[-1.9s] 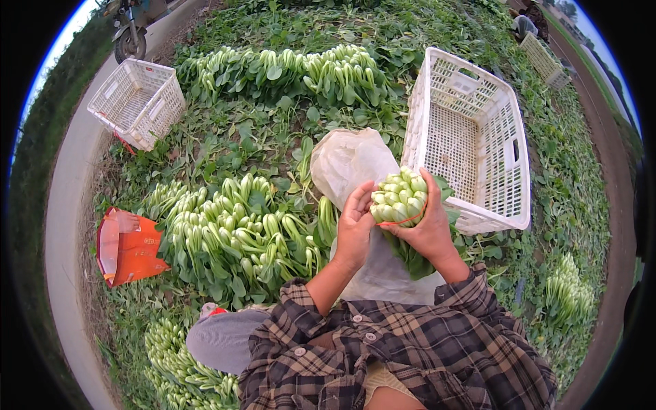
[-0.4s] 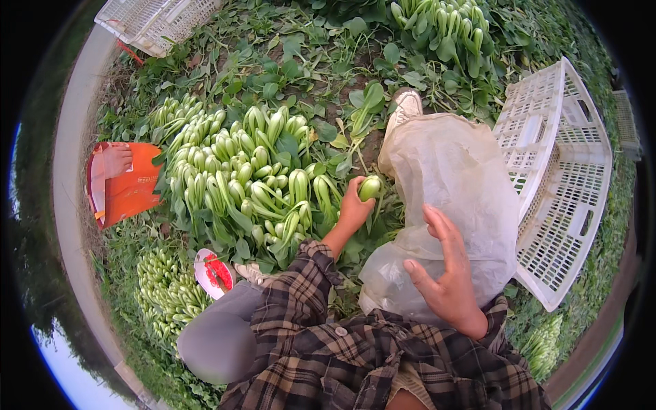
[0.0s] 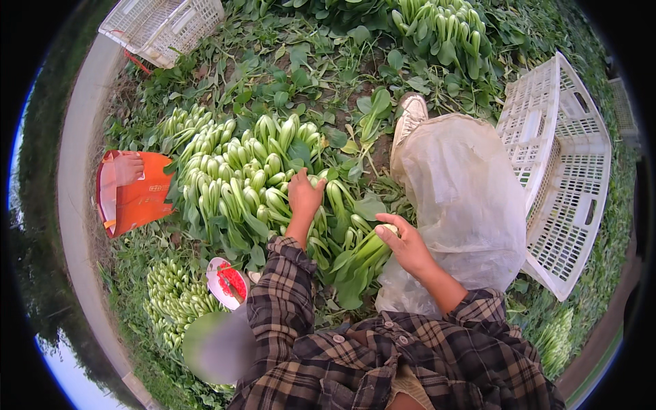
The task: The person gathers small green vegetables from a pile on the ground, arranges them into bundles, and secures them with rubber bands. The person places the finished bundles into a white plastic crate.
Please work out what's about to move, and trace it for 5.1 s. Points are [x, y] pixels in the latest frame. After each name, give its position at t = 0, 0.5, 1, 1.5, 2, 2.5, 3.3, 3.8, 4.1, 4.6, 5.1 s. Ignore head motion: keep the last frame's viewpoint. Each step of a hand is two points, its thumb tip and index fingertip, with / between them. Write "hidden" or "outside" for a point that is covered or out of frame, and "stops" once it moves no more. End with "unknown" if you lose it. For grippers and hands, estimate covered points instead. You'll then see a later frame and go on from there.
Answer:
bundle of large bok choy: [377, 242] [363, 261] [377, 243] [373, 259] [500, 297] [521, 275] [510, 284] [510, 287] [508, 277] [493, 282] [504, 283]
left hand: [324, 183]/[307, 172] [308, 194]/[292, 167] [362, 253]/[360, 225] [347, 191]/[328, 184] [352, 227]/[338, 184] [502, 284]/[510, 241] [292, 143]/[287, 133] [277, 131]/[269, 114] [330, 178]/[341, 145] [476, 297]/[472, 262] [323, 153]/[325, 146]
right hand: [375, 230]/[378, 217] [360, 266]/[353, 249] [366, 257]/[372, 225] [366, 271]/[363, 246] [459, 305]/[500, 261] [516, 294]/[542, 264] [493, 296]/[527, 271] [495, 297]/[530, 273] [495, 293]/[525, 253] [472, 316]/[516, 253] [483, 304]/[527, 267]

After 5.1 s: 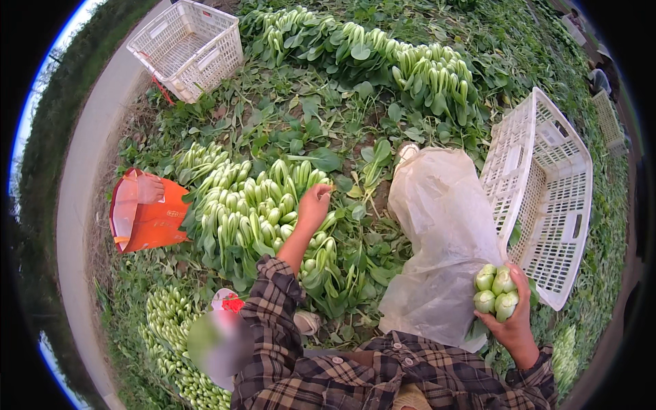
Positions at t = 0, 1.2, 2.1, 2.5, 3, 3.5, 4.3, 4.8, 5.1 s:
bundle of large bok choy: [495, 291] [500, 286] [480, 295] [484, 293] [490, 293] [496, 295] [496, 286] [494, 276] [498, 284]
left hand: [332, 195]/[334, 190] [358, 225]/[366, 198] [468, 324]/[468, 269] [476, 326]/[470, 275] [301, 237]/[300, 227] [269, 236]/[262, 225] [430, 278]/[423, 263] [470, 295]/[462, 266] [481, 298]/[473, 271]
right hand: [479, 314]/[513, 272] [478, 306]/[520, 265] [466, 330]/[506, 264] [466, 325]/[510, 264] [477, 309]/[517, 271] [479, 315]/[522, 270] [484, 315]/[513, 254] [495, 315]/[500, 242] [499, 321]/[509, 248]

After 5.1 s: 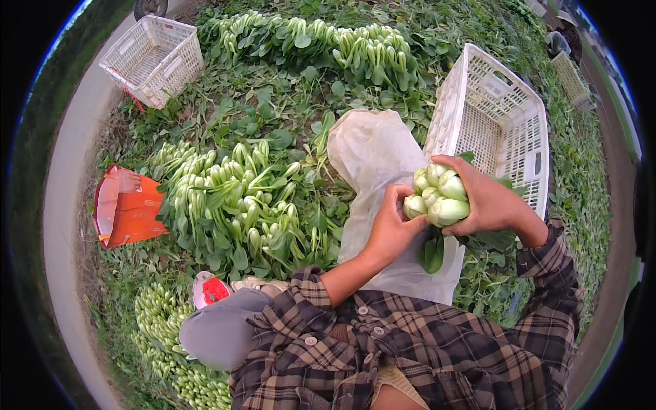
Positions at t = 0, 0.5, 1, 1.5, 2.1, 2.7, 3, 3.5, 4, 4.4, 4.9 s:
bundle of large bok choy: [439, 196] [430, 201] [444, 217] [435, 204] [437, 194] [418, 202] [414, 214] [420, 218] [407, 213] [413, 207] [410, 203]
left hand: [428, 216]/[413, 192] [392, 200]/[388, 178] [249, 161]/[238, 157] [222, 132]/[207, 121] [407, 230]/[398, 193] [408, 233]/[395, 189] [402, 184]/[412, 163] [401, 181]/[419, 176] [386, 178]/[403, 176] [208, 196]/[204, 171] [222, 284]/[223, 283]
right hand: [450, 231]/[436, 156] [427, 229]/[451, 168] [432, 256]/[473, 187] [427, 238]/[462, 175] [432, 222]/[455, 158] [419, 240]/[439, 170] [411, 239]/[435, 193] [416, 235]/[441, 197] [406, 227]/[420, 186] [409, 231]/[433, 175] [408, 233]/[425, 175]

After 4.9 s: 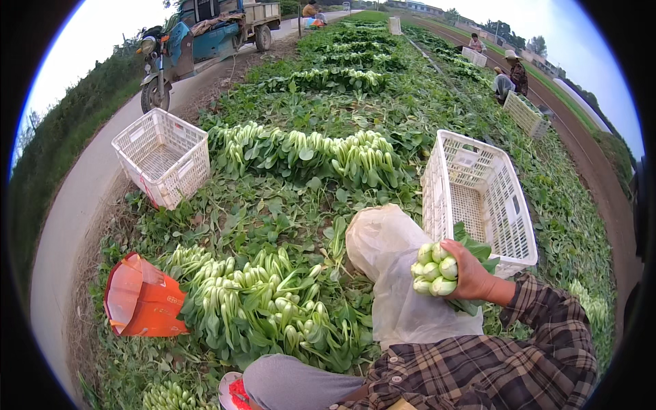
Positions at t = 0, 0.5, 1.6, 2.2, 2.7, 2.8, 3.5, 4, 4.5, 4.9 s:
bundle of large bok choy: [436, 270] [437, 273] [430, 277] [435, 279] [424, 280] [425, 280] [433, 272] [426, 274] [434, 269] [440, 265]
red rubber band: hidden hidden [424, 236] [419, 261] [424, 244] [411, 234] [426, 273] [431, 288] [450, 276] [464, 259]
left hand: [246, 386]/[247, 385] [238, 371]/[237, 370] [419, 234]/[420, 233] [422, 287]/[420, 281] [419, 233]/[427, 228] [389, 211]/[394, 206] [413, 314]/[420, 314] [403, 272]/[413, 246] [408, 284]/[407, 252] [422, 279]/[412, 254]
right hand: [438, 295]/[443, 244] [436, 296]/[445, 248] [428, 295]/[431, 253] [425, 294]/[427, 255] [424, 295]/[420, 255] [425, 294]/[423, 256] [429, 290]/[444, 249] [430, 295]/[439, 252] [434, 292]/[451, 245] [439, 292]/[453, 237]

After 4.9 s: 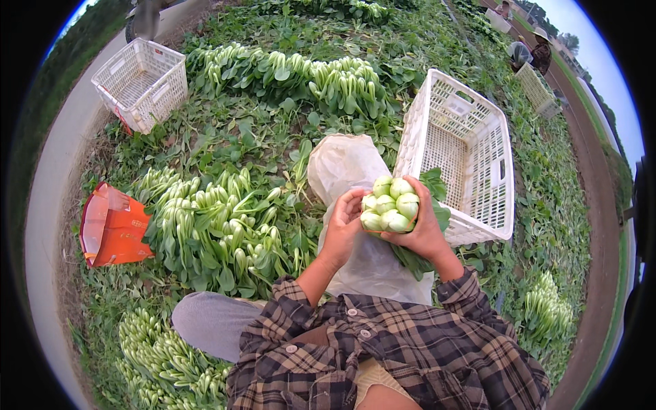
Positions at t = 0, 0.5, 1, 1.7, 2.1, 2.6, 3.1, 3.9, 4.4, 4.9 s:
bundle of large bok choy: [392, 206] [442, 198] [437, 216] [381, 209] [392, 216] [398, 197] [454, 153] [442, 153] [434, 154] [434, 154]
red rubber band: [418, 207] [442, 186] [440, 189] [376, 197] [390, 219] hidden hidden hidden hidden hidden
loose bunch of bok choy: hidden hidden hidden hidden hidden hidden hidden hidden [236, 230] [254, 223]
left hand: [369, 217]/[363, 188] [401, 195]/[400, 165] [414, 202]/[402, 195] [381, 208]/[372, 173] [383, 220]/[375, 171] [386, 156]/[390, 122] [324, 174]/[312, 161] [239, 255]/[232, 247] [238, 229]/[226, 225] [257, 232]/[250, 216]
right hand: [385, 237]/[410, 178] [461, 199]/[442, 166] [460, 201]/[423, 190] [387, 204]/[390, 171] [390, 230]/[409, 168] [373, 234]/[458, 175] [441, 168]/[453, 134] [434, 148]/[435, 138] [289, 234]/[280, 213] [280, 239]/[278, 204]

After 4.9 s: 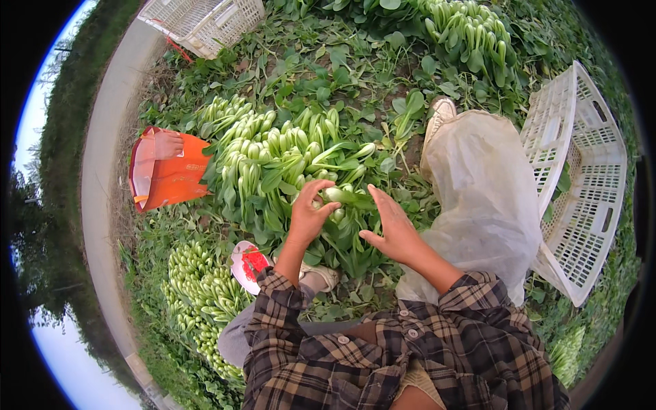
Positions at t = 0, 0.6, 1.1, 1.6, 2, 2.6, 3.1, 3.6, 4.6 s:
loose bunch of bok choy: [336, 195] [377, 222] [376, 221] [379, 226] [374, 222] [370, 210] [368, 231] [364, 250] [397, 228]
left hand: [338, 206]/[332, 184] [323, 184]/[317, 175] [324, 176]/[319, 169] [314, 162]/[314, 151] [288, 154]/[285, 141] [356, 210]/[353, 186] [336, 198]/[357, 183] [331, 182]/[321, 164] [293, 167]/[289, 139]
right hand: [365, 228]/[373, 185] [363, 229]/[372, 218] [363, 227]/[375, 216] [363, 234]/[374, 213] [362, 230]/[369, 213] [359, 222]/[365, 192] [354, 250]/[357, 218] [353, 265]/[351, 239] [379, 249]/[384, 202]

